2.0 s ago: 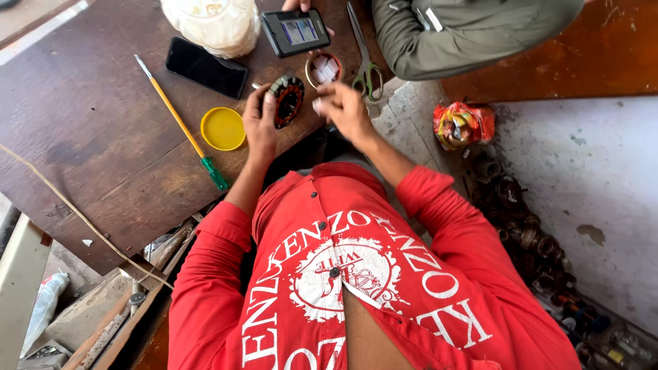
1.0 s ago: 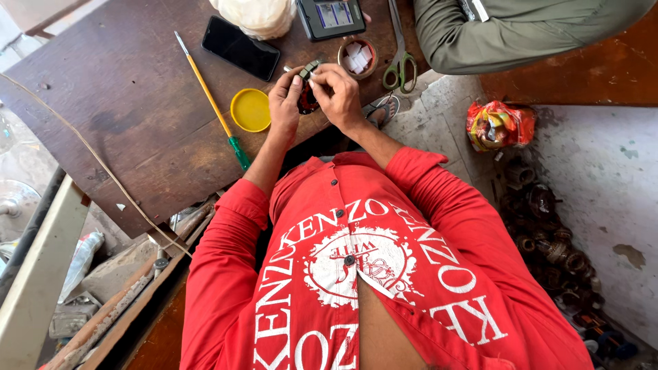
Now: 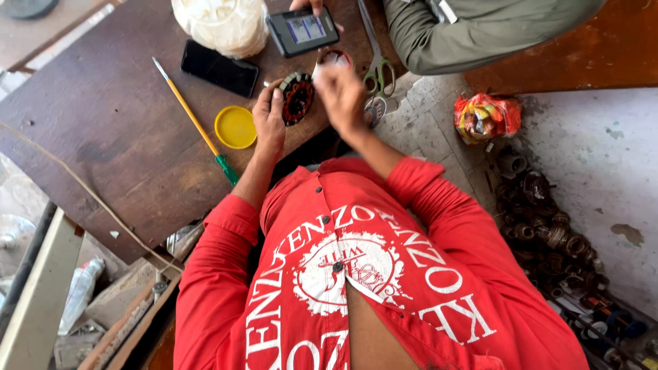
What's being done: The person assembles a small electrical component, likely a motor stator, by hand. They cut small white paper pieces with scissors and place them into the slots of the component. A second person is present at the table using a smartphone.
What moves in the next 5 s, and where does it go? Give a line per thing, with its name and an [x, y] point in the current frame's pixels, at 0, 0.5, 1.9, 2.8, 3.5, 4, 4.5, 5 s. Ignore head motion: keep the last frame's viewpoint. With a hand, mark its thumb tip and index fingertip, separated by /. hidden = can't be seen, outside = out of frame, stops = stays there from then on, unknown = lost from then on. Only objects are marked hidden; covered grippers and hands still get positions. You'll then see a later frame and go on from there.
green-handled scissors: [376, 58] [376, 58] [336, 117] [378, 94] [381, 57] stops
small white paper piece: [318, 71] [305, 87] [321, 96] [343, 132] [320, 137] [318, 135] [289, 100] hidden
left hand: [277, 89]/[283, 79] [300, 92]/[298, 87] [316, 97]/[318, 90] [348, 132]/[351, 122] [318, 142]/[316, 137] [316, 140]/[316, 136] [280, 96]/[285, 87] [285, 92]/[291, 84]
right hand: [317, 74]/[319, 70] [320, 89]/[311, 90] [329, 161]/[336, 100] [375, 124]/[392, 88] [326, 138]/[321, 136] [324, 137]/[322, 136] [292, 103]/[293, 100] [293, 92]/[296, 90]

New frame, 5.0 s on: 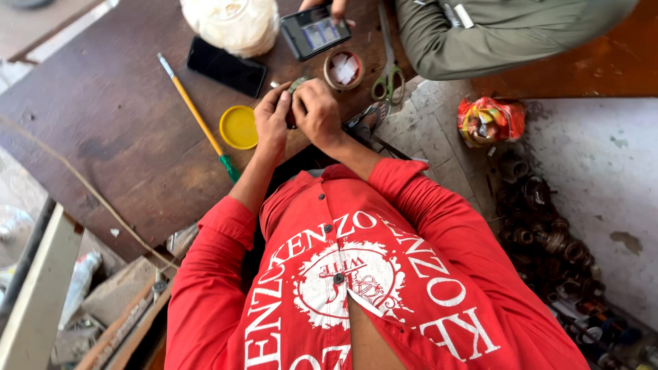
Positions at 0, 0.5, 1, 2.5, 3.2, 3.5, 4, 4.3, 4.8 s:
round motor stator with shaft: [294, 100] [297, 106] [315, 122] [292, 105] [266, 111] stops
green-handled scissors: [391, 64] [391, 64] [391, 64] [391, 64] [391, 64] [391, 64] [387, 60] [382, 72] [351, 131]
small white paper piece: hidden hidden hidden hidden [341, 73] [326, 110] [323, 122] [323, 121] [322, 114]
left hand: [286, 95]/[292, 87] [288, 97]/[293, 86] [313, 128]/[305, 104] [289, 98]/[280, 89] [296, 111]/[289, 101] [325, 115]/[325, 106] [321, 124]/[324, 115] [320, 123]/[323, 112] [320, 117]/[322, 108]
right hand: [295, 96]/[298, 95] [301, 99]/[303, 85] [323, 120]/[320, 103] [336, 76]/[336, 65] [343, 75]/[340, 67] [332, 110]/[326, 108] [382, 86]/[399, 59] [378, 85]/[379, 76] [350, 158]/[346, 125]

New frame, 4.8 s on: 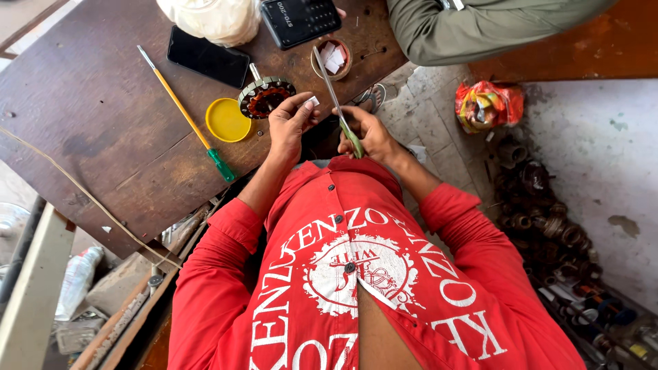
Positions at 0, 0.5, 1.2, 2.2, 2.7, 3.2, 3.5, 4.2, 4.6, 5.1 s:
green-handled scissors: [342, 119] [335, 129] [335, 124] [326, 126] [316, 121] [316, 125] [361, 70] [307, 50] stops
small white paper piece: [313, 102] [317, 101] [320, 105] [305, 105] [313, 109] [317, 113] [307, 123] [319, 133] [321, 121] [316, 127]
left hand: [311, 105]/[312, 96] [312, 101]/[314, 94] [313, 108]/[315, 102] [301, 112]/[299, 105] [309, 110]/[310, 104] [314, 114]/[315, 107] [308, 124]/[310, 115] [314, 130]/[317, 125] [314, 129]/[316, 123] [312, 128]/[310, 126]
right hand: [343, 147]/[337, 113] [326, 164]/[329, 119] [325, 162]/[329, 116] [329, 160]/[336, 122] [324, 161]/[328, 116] [329, 156]/[331, 114] [368, 95]/[385, 60] [322, 144]/[320, 132] [327, 127]/[328, 121] [322, 126]/[321, 124]

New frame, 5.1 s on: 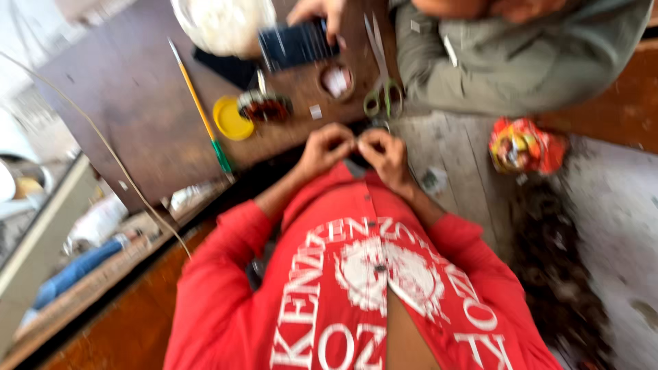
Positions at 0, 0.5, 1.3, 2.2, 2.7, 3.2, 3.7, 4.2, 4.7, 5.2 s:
round motor stator with shaft: [265, 107] [265, 107] [307, 103] [305, 100] [313, 97] [312, 98] [311, 96] [310, 92] [315, 92] [314, 97]
small white paper piece: [356, 142] [351, 142] [371, 130] [336, 113] [342, 108] [318, 98] [309, 89] hidden hidden hidden
left hand: [353, 141]/[351, 139] [347, 142]/[345, 144] [299, 102]/[297, 92] [291, 98]/[298, 89] [295, 94]/[303, 84] [295, 92]/[303, 82] [298, 91]/[307, 81] stops
right hand: [362, 142]/[361, 140] [357, 146]/[354, 145] [373, 137]/[377, 131] [340, 120]/[341, 114] [342, 116]/[345, 111] [317, 105]/[320, 101] [312, 92]/[315, 90] [311, 88]/[317, 90] [312, 92]/[316, 87] [316, 93]/[324, 76]

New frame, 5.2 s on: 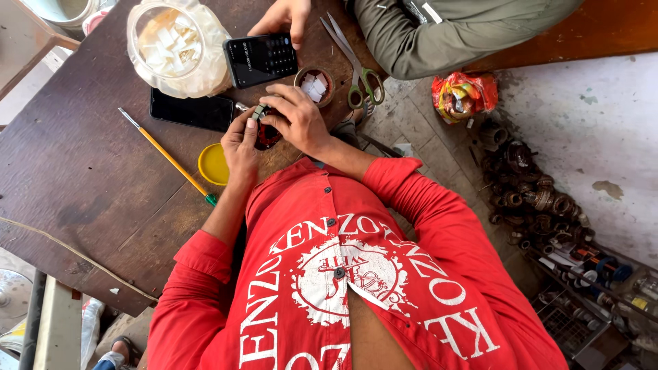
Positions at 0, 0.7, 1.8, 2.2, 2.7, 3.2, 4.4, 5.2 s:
round motor stator with shaft: [265, 123] [267, 128] [266, 127] [268, 125] [271, 129] [284, 147] [263, 133] [256, 125]
left hand: [252, 120]/[257, 108] [252, 124]/[256, 113] [255, 122]/[261, 112] [256, 121]/[261, 113] [267, 132]/[258, 111] [284, 155]/[269, 130] [249, 122]/[253, 117] [259, 126]/[245, 112]
right hand: [266, 119]/[267, 99] [264, 123]/[263, 105] [264, 123]/[265, 107] [266, 122]/[267, 107] [277, 130]/[272, 111] [290, 146]/[284, 130] [309, 101]/[309, 90] [313, 98]/[313, 89]

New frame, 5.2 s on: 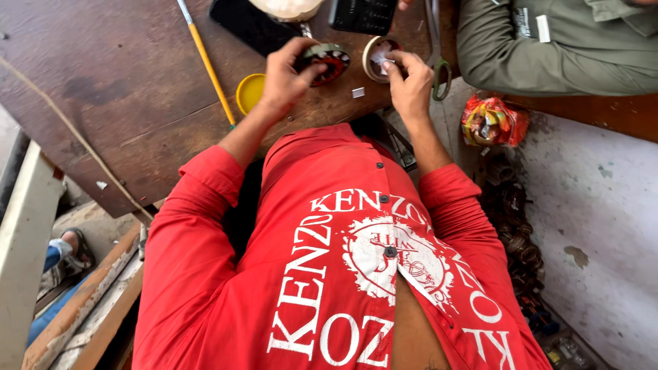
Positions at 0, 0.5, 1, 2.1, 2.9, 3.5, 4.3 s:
round motor stator with shaft: [322, 64] [229, 45] stops
green-handled scissors: [436, 57] [436, 57] [424, 30] [348, 115] [345, 111] [345, 109] [347, 98]
small white paper piece: [386, 65] [358, 84] [349, 72] [326, 82] [329, 82] [319, 70] [329, 66]
left hand: [324, 66]/[318, 44] [362, 87]/[354, 65] [343, 81]/[345, 69] [324, 83]/[325, 73] [321, 84]/[322, 77] [315, 71]/[315, 62] [324, 65]/[325, 56]
right hand: [387, 62]/[391, 54] [371, 80]/[364, 76] [412, 56]/[439, 26] [347, 148]/[345, 96] [349, 137]/[340, 93] [345, 141]/[344, 93] [344, 126]/[346, 81]

